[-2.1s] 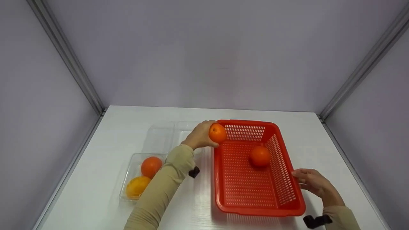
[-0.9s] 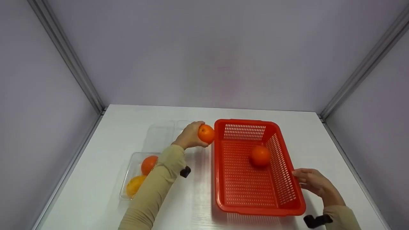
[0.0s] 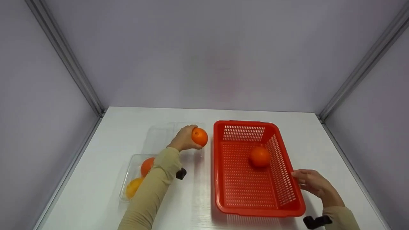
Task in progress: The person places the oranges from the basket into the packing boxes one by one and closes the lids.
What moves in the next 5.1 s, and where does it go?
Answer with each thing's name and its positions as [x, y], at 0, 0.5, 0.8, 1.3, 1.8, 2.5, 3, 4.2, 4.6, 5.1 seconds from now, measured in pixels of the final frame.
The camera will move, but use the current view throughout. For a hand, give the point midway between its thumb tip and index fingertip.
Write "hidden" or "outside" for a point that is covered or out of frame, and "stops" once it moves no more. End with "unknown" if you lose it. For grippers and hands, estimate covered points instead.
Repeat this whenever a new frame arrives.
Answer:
orange: [199, 137] [196, 139] [195, 140] [193, 142] [192, 143] [192, 143] [191, 143] [193, 138] stops
left hand: [201, 136] [198, 138] [196, 139] [195, 142] [194, 142] [193, 143] [192, 143] [188, 138] stops

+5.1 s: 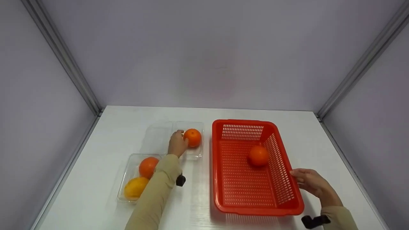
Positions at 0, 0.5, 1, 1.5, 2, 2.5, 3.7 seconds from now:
left hand: [186, 134] [189, 134] [191, 132] [194, 130] [196, 129] [200, 127] [209, 126]

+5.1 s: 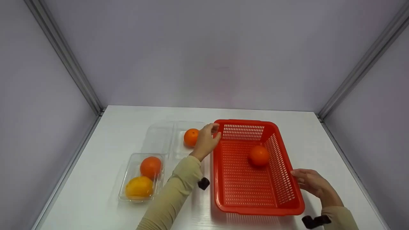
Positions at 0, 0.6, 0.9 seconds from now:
left hand: [220, 128] [226, 130] [230, 132]

